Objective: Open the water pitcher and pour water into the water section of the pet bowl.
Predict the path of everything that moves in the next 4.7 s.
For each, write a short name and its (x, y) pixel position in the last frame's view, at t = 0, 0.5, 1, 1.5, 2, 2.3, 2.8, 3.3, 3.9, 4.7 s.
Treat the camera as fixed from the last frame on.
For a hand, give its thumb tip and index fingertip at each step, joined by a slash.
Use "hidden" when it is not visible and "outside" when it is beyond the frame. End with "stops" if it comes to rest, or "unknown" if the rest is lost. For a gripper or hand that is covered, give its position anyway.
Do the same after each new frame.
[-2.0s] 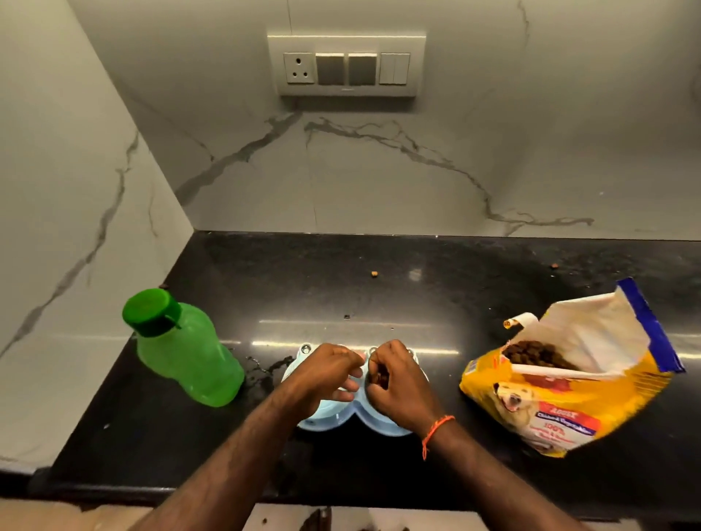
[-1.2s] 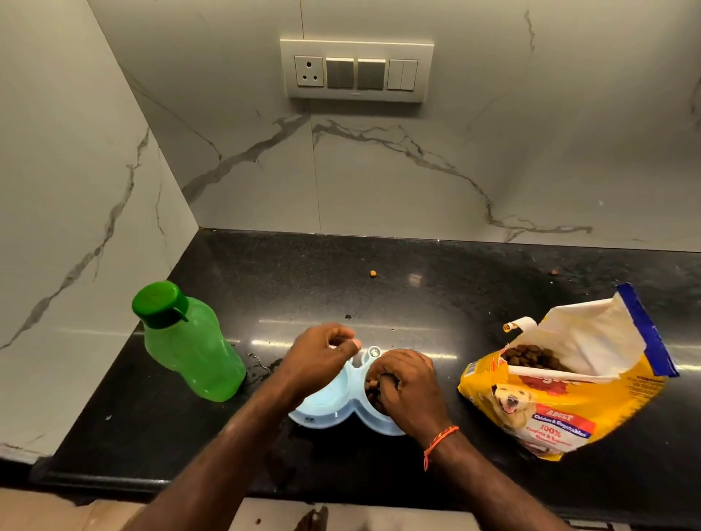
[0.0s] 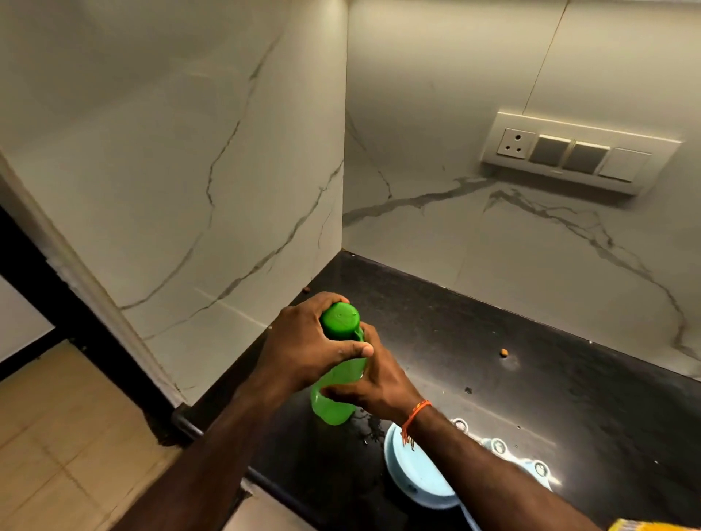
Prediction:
green plastic water bottle: (338, 380) (348, 370) (370, 363) (387, 372) (415, 377) (459, 389) (532, 486) outside outside outside
dark green bottle cap: (342, 322) (350, 307) (383, 282) (398, 277) (396, 285) (379, 245) (411, 329) (428, 338) (428, 342) (426, 348)
left hand: (372, 352)/(349, 308) (357, 328)/(362, 292) (399, 312)/(397, 248) (430, 316)/(430, 238) (417, 324)/(427, 263) (400, 241)/(380, 222) (433, 325)/(419, 312) (450, 331)/(435, 320) (450, 337)/(434, 322) (447, 342)/(433, 327)
right hand: (330, 388)/(345, 327) (323, 376)/(353, 315) (345, 364)/(378, 296) (357, 371)/(386, 297) (388, 396)/(406, 301) (429, 413)/(445, 314) (500, 504)/(503, 387) outside/(513, 438) outside/(506, 439) outside/(511, 445)

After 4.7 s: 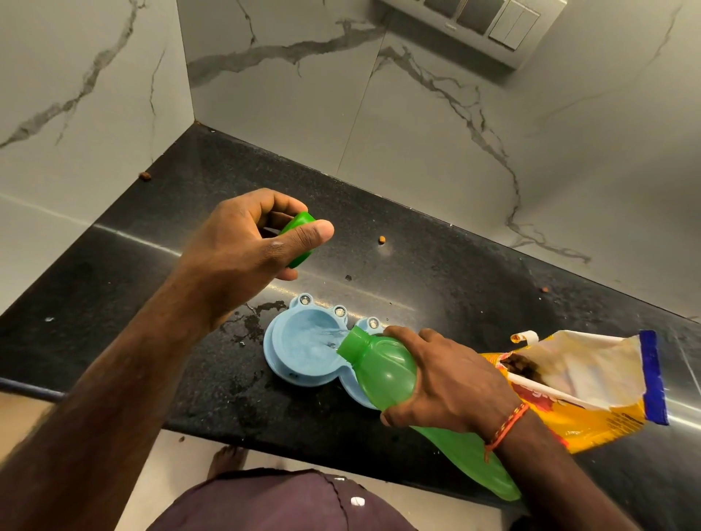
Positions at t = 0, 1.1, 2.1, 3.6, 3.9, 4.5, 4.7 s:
green plastic water bottle: (413, 399) (414, 394) (376, 307) (338, 234) (329, 228) (230, 232) (207, 234)
dark green bottle cap: (298, 235) (303, 243) (377, 174) (365, 97) (341, 103) (244, 144) (220, 156)
left hand: (323, 226)/(308, 211) (330, 237)/(313, 219) (462, 205)/(399, 166) (417, 97)/(396, 94) (407, 124)/(368, 91) (266, 164)/(265, 128) (227, 177)/(234, 146)
right hand: (380, 417)/(385, 322) (379, 416)/(388, 318) (347, 338)/(398, 205) (311, 245)/(364, 125) (292, 247)/(340, 130) (262, 257)/(321, 151) (310, 271)/(364, 189)

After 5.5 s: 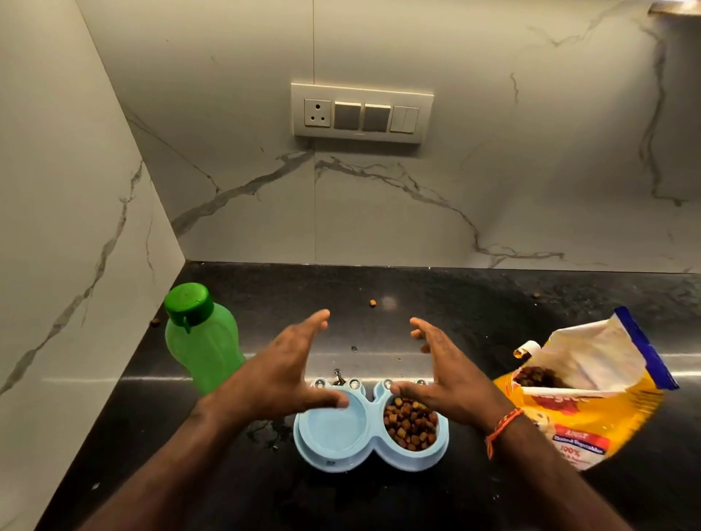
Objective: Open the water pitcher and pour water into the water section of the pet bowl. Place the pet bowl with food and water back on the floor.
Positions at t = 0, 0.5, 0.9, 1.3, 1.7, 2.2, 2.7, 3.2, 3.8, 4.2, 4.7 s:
light blue double pet bowl: (373, 426) (373, 426) (373, 426) (373, 426) (373, 426) (374, 411) (369, 450) outside hidden hidden hidden
left hand: (351, 404)/(330, 306) (343, 472)/(327, 368) (340, 461)/(320, 364) (341, 468)/(316, 364) (343, 467)/(306, 360) (337, 463)/(294, 348) outside/(217, 412) outside unknown
right hand: (390, 388)/(409, 316) (413, 470)/(417, 374) (411, 464)/(418, 373) (409, 469)/(419, 374) (406, 464)/(419, 375) (410, 458)/(421, 364) (427, 481)/(403, 359) outside/(253, 464) unknown

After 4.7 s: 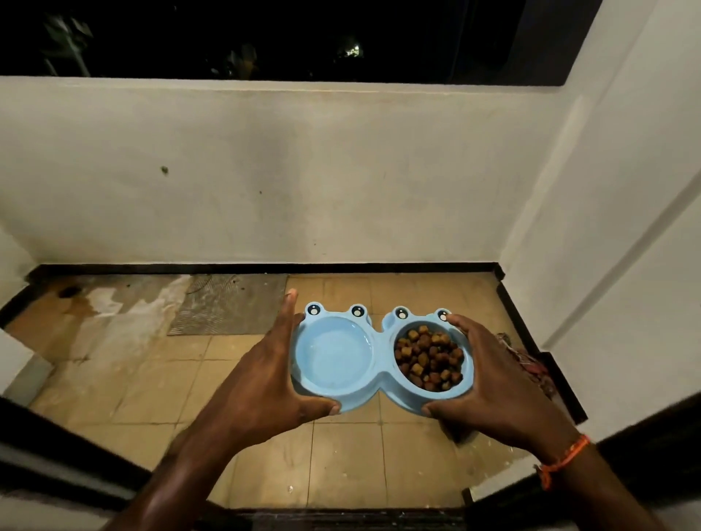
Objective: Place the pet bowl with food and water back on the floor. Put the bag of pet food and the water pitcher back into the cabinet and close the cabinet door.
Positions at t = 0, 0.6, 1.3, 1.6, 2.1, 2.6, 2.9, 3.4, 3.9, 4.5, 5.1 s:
light blue double pet bowl: (383, 356) (354, 253) (345, 261) (350, 290) (357, 322) (357, 334) (357, 335) (357, 331) (357, 331) (357, 331) hidden
left hand: (344, 411)/(287, 283) (331, 280)/(301, 218) (330, 277)/(310, 245) (338, 304)/(323, 276) (348, 332)/(335, 311) (347, 342)/(338, 322) (345, 344)/(337, 324) (354, 324)/(340, 310) (369, 251)/(352, 235) (430, 155)/(423, 126) (607, 179)/(658, 131)
right hand: (425, 412)/(448, 310) (375, 281)/(393, 236) (356, 272)/(370, 254) (361, 302)/(370, 281) (367, 333)/(373, 318) (367, 346)/(374, 330) (365, 344)/(374, 330) (362, 331)/(374, 319) (373, 254)/(387, 243) (434, 170)/(469, 146) (643, 190)/outside

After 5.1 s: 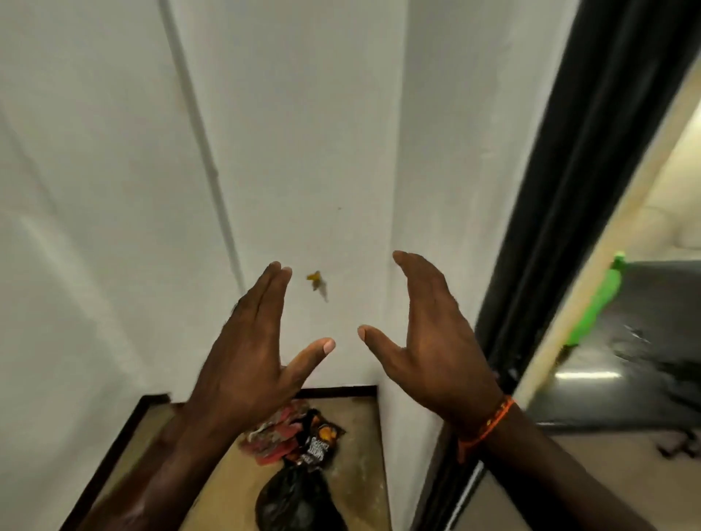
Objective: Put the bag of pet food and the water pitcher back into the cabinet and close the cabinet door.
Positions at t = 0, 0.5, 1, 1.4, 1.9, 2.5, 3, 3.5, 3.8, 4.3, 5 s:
left hand: (329, 340)/(284, 263) (574, 374)/(542, 229) outside outside outside outside outside outside outside outside outside
right hand: (364, 323)/(399, 249) (644, 375)/outside outside unknown

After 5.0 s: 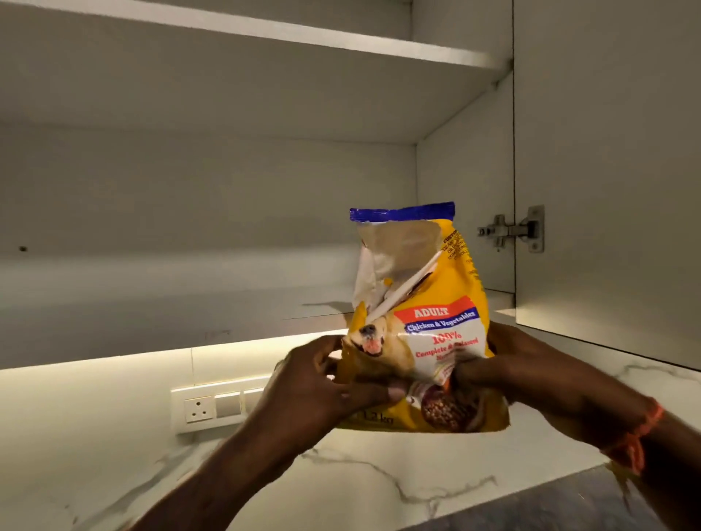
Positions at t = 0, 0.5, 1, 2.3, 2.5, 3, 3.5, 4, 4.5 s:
green plastic water bottle: outside outside outside outside outside outside outside outside (115, 191)
dark green bottle cap: outside outside outside outside outside outside outside outside (84, 52)
yellow pet food bag: (419, 323) (439, 225) (387, 214) (374, 237) stops
left hand: (405, 389)/(381, 346) (434, 293)/(405, 272) (372, 254)/(374, 242) (196, 403)/(125, 319) outside outside outside outside (116, 161)/(106, 161)
right hand: (454, 379)/(429, 341) (465, 282)/(450, 247) (400, 245)/(392, 235) (228, 362)/(250, 284) (100, 514)/(141, 401) outside outside outside (57, 128)/(96, 151)

